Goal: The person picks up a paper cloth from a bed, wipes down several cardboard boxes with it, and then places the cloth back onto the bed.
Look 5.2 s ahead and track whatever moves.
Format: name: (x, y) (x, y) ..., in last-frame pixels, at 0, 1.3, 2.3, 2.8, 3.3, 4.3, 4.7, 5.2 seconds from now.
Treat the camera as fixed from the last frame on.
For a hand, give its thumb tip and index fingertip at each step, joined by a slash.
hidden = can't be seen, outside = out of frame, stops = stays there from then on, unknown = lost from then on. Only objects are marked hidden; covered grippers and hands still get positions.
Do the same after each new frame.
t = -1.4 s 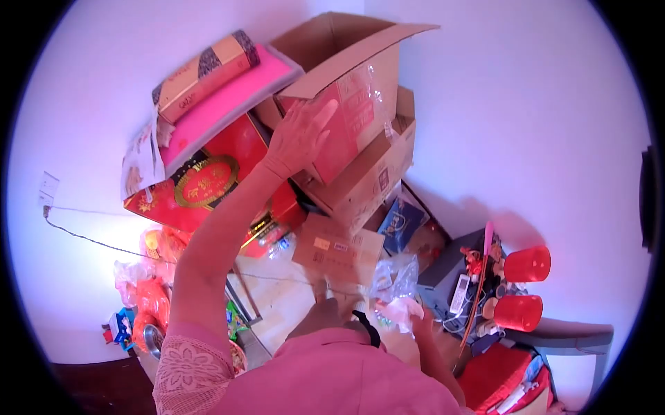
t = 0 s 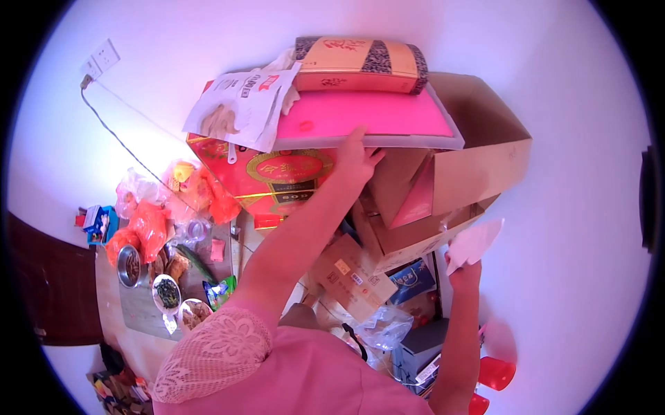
white paper cloth: (473, 243) (523, 193) (525, 189) (506, 167) (489, 148) (446, 135) (436, 131) (473, 192)
translucent plastic lid with pink sheet: (359, 116) (372, 117) (382, 119) (381, 110) (369, 91) (362, 71) (361, 101) (365, 118)
gold and dark patterned gift box: (359, 64) (361, 68) (358, 65) (359, 63) (356, 50) (353, 43) (363, 60) (368, 72)
white printed packet: (241, 106) (246, 103) (247, 105) (247, 116) (258, 105) (264, 109) (267, 110) (279, 112)
large cardboard box with red print: (452, 161) (452, 161) (435, 158) (428, 168) (423, 163) (452, 172) (450, 161) (450, 161)
left hand: (368, 126)/(369, 124) (361, 125)/(360, 121) (329, 125)/(336, 125) (329, 120)/(344, 116) (336, 111)/(350, 107) (332, 104)/(350, 101) (340, 117)/(351, 113) (357, 125)/(364, 125)
right hand: (467, 246)/(464, 236) (525, 188)/(514, 178) (524, 189)/(518, 177) (519, 169)/(512, 158) (509, 142)/(504, 128) (468, 141)/(471, 130) (451, 143)/(455, 136) (473, 209)/(479, 204)

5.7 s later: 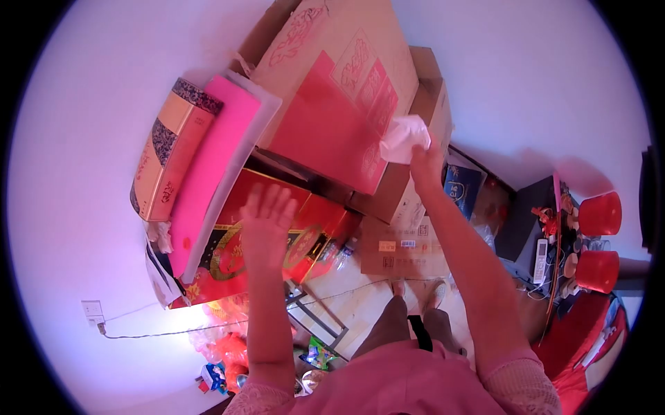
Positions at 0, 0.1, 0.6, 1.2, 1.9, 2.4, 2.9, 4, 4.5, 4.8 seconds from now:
white paper cloth: (403, 139) (383, 123) (358, 104) (329, 81) (411, 60) (405, 20) (383, 70) (364, 159) (314, 72) outside
left hand: (245, 202)/(255, 184) (274, 200)/(270, 182) (282, 123)/(276, 91) (282, 107)/(289, 78) (283, 111)/(292, 77) (280, 112)/(291, 79) (279, 110)/(289, 80) (282, 108)/(288, 82) (287, 110)/(292, 83) (283, 111)/(288, 80)
right hand: (416, 147)/(418, 126) (397, 135)/(405, 118) (348, 113)/(365, 98) (318, 106)/(336, 82) (404, 60)/(409, 57) (404, 30)/(407, 24) (380, 86)/(383, 78) (358, 156)/(366, 147) (335, 80)/(338, 58) outside

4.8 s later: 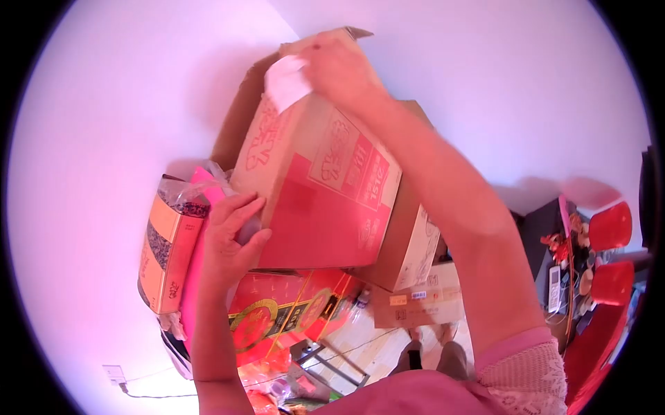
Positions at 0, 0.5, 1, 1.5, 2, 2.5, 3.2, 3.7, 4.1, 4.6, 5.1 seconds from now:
white paper cloth: (287, 81) (284, 78) (234, 200) (254, 171) (404, 254) (391, 259) (411, 154) (388, 270) (428, 158) (450, 183) (447, 154)
left hand: (261, 235)/(260, 202) (258, 234)/(250, 208) (219, 223)/(197, 186) (254, 232)/(238, 206) (362, 294)/(364, 284) (365, 273)/(376, 266) (355, 269)/(361, 264) (359, 265)/(371, 255) (358, 265)/(365, 262) (354, 268)/(362, 266) (365, 263)/(372, 260)
right hand: (315, 70)/(306, 62) (299, 65)/(303, 63) (245, 197)/(245, 186) (270, 166)/(262, 149) (413, 264)/(416, 250) (408, 266)/(397, 262) (419, 159)/(419, 154) (398, 281)/(391, 272) (434, 171)/(436, 162) (447, 188)/(448, 187) (450, 157)/(449, 154)

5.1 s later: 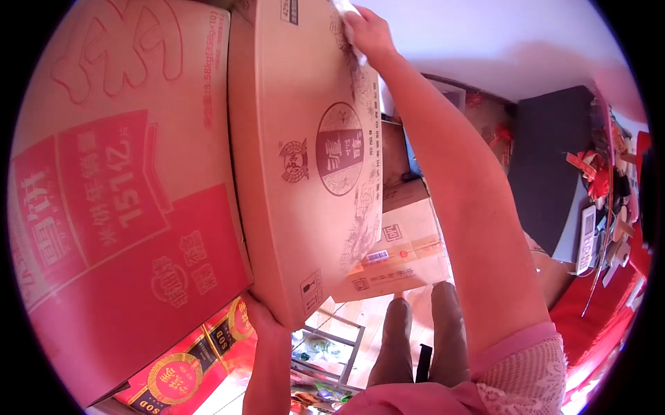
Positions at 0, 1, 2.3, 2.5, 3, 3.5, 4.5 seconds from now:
white paper cloth: (348, 16) (381, 139) (363, 160) (297, 214) (246, 283) (252, 319) (326, 377)
left hand: (241, 282)/(257, 263) (239, 281)/(257, 263) (238, 284)/(259, 263) (237, 283)/(252, 263) (244, 283)/(260, 264) (329, 358)/(345, 352) (324, 390)/(335, 383)
right hand: (353, 18)/(354, 15) (374, 148)/(375, 138) (364, 173)/(363, 167) (318, 231)/(325, 205) (279, 289)/(253, 271) (264, 321)/(250, 309) (336, 384)/(320, 369)

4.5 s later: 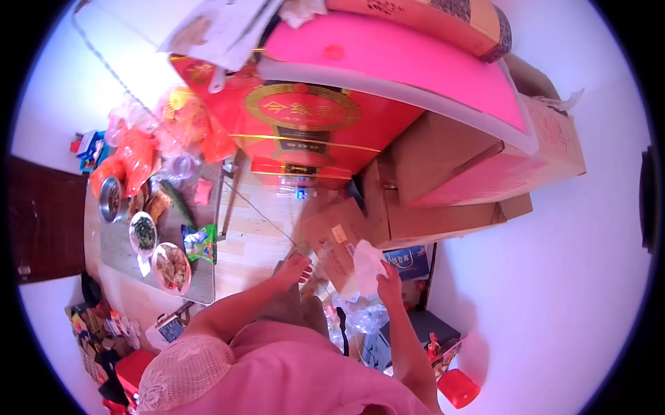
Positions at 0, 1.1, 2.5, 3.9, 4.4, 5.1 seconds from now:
white paper cloth: (368, 266) (372, 213) (185, 89) (202, 96) (261, 148) (288, 146)
left hand: (306, 260)/(309, 265) (208, 295)/(212, 297) (222, 319)/(226, 324) (239, 322)/(242, 324) stops
right hand: (380, 274)/(383, 262) (381, 226)/(387, 214) (191, 106)/(190, 92) (217, 109)/(205, 102) (272, 156)/(267, 150) (278, 150)/(284, 145)

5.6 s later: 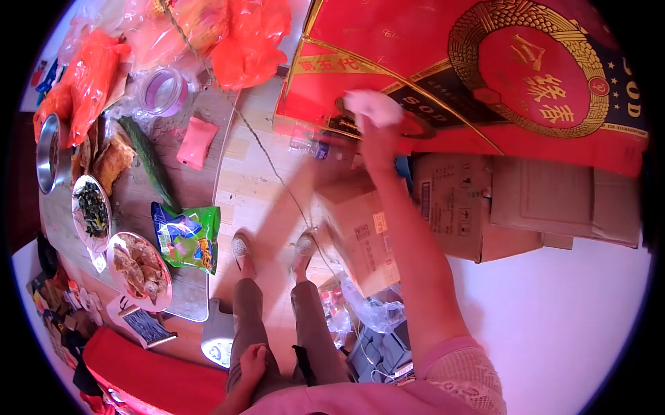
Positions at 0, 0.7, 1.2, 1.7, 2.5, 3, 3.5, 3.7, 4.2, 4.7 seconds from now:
white paper cloth: (372, 107) (309, 94) (367, 136) (324, 133) (375, 208) (495, 411) hidden hidden outside outside
left hand: (263, 348)/(264, 347) (259, 346)/(261, 345) (262, 345)/(264, 343) (261, 346)/(262, 344) (258, 345)/(257, 342) outside/(460, 399) unknown
right hand: (368, 117)/(370, 108) (297, 102)/(302, 91) (369, 144)/(368, 140) (321, 138)/(324, 134) (393, 197)/(383, 185) (528, 406)/(523, 387) unknown

